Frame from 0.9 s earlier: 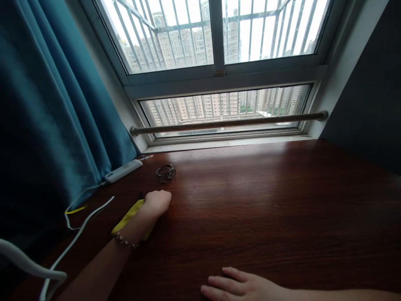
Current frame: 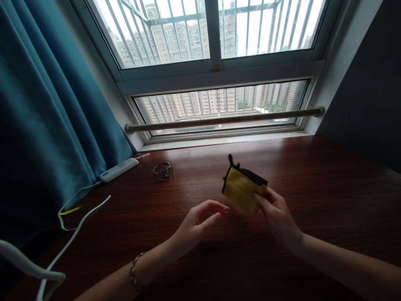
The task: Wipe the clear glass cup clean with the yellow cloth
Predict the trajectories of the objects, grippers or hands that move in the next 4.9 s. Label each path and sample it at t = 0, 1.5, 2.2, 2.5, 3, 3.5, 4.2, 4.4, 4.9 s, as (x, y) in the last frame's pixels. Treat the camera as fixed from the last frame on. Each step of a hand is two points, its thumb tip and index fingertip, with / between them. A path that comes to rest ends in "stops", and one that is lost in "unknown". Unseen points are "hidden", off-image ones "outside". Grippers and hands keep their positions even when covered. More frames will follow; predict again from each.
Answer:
yellow cloth with black trim: (243, 186) (250, 206) (249, 209) (249, 209) (247, 209) (247, 204) (243, 204) (244, 206) (243, 209)
clear faceted glass cup: (163, 171) (162, 171) (221, 202) (234, 208) (217, 200) (217, 192) (221, 197) (229, 201) (225, 198)
left hand: (222, 214)/(227, 210) (163, 178)/(163, 173) (214, 217)/(222, 211) (224, 221)/(224, 197) (210, 189)/(215, 192) (213, 188)/(214, 189) (222, 201)/(220, 189) (230, 225)/(223, 189) (226, 215)/(225, 190)
right hand: (253, 196)/(246, 188) (240, 228)/(238, 212) (241, 201)/(236, 189) (239, 202)/(232, 193) (232, 207)/(236, 200) (250, 178)/(249, 185) (233, 201)/(233, 193) (238, 200)/(238, 206) (234, 201)/(236, 209)

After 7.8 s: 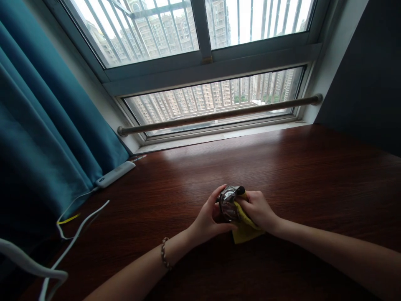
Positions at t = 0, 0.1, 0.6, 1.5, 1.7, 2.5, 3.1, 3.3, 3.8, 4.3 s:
left hand: (235, 234)/(225, 187) (234, 229)/(225, 187) (230, 223)/(231, 190) (229, 227)/(229, 191) (226, 231)/(232, 198) (235, 229)/(224, 188) (234, 229)/(225, 185) (235, 229)/(225, 187) (227, 219)/(232, 195) (232, 228)/(227, 189)
right hand: (235, 196)/(236, 206) (234, 195)/(236, 206) (233, 199)/(236, 207) (233, 199)/(238, 212) (231, 209)/(233, 209) (232, 200)/(236, 210) stops

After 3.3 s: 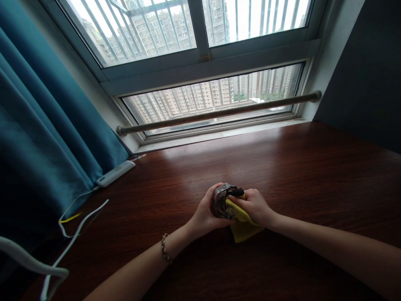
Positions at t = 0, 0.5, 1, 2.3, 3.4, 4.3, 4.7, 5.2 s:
left hand: (234, 225)/(223, 185) (225, 215)/(230, 192) (231, 224)/(225, 186) (226, 217)/(232, 192) (229, 219)/(225, 185) (227, 217)/(232, 197) (220, 202)/(227, 190) (225, 218)/(231, 191)

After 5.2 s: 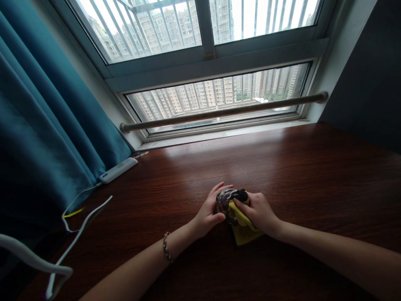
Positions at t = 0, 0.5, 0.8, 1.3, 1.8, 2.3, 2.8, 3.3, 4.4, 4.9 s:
left hand: (228, 219)/(234, 192) (235, 231)/(225, 186) (230, 230)/(231, 193) (233, 229)/(226, 185) (234, 237)/(232, 191) (230, 226)/(237, 202) (236, 227)/(225, 182) (231, 228)/(235, 195) (231, 230)/(230, 194) (237, 228)/(225, 183)
right hand: (234, 199)/(238, 206) (232, 199)/(237, 207) (232, 201)/(238, 209) (234, 197)/(238, 208) (231, 204)/(236, 208) (231, 205)/(236, 210) (233, 195)/(242, 209) (232, 201)/(237, 209) (231, 209)/(235, 211) (232, 198)/(235, 205)

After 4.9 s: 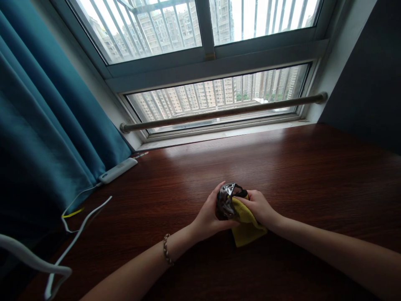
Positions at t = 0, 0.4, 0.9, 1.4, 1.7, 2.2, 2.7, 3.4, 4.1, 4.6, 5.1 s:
left hand: (237, 228)/(225, 183) (232, 224)/(227, 186) (237, 231)/(227, 183) (233, 227)/(235, 196) (228, 217)/(235, 195) (235, 232)/(230, 189) (232, 235)/(236, 195) (236, 232)/(226, 182) (223, 213)/(236, 202) (234, 228)/(228, 186) (222, 205)/(238, 197)
right hand: (232, 198)/(235, 205) (230, 203)/(234, 207) (234, 196)/(238, 208) (232, 201)/(236, 207) (232, 197)/(239, 208) (232, 201)/(237, 209) (231, 207)/(233, 208) (232, 198)/(238, 208) (232, 202)/(241, 212) (232, 199)/(241, 211) (232, 203)/(236, 209)

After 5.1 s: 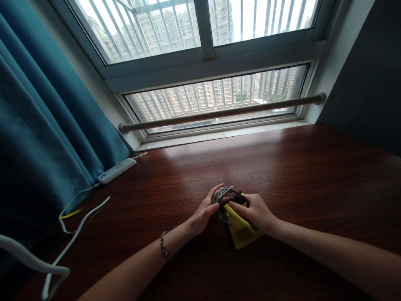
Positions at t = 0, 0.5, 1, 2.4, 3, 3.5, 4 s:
left hand: (220, 206)/(236, 198) (229, 229)/(230, 191) (231, 229)/(225, 188) (232, 228)/(225, 186) (234, 226)/(222, 183) (231, 228)/(222, 185) (222, 204)/(234, 200)

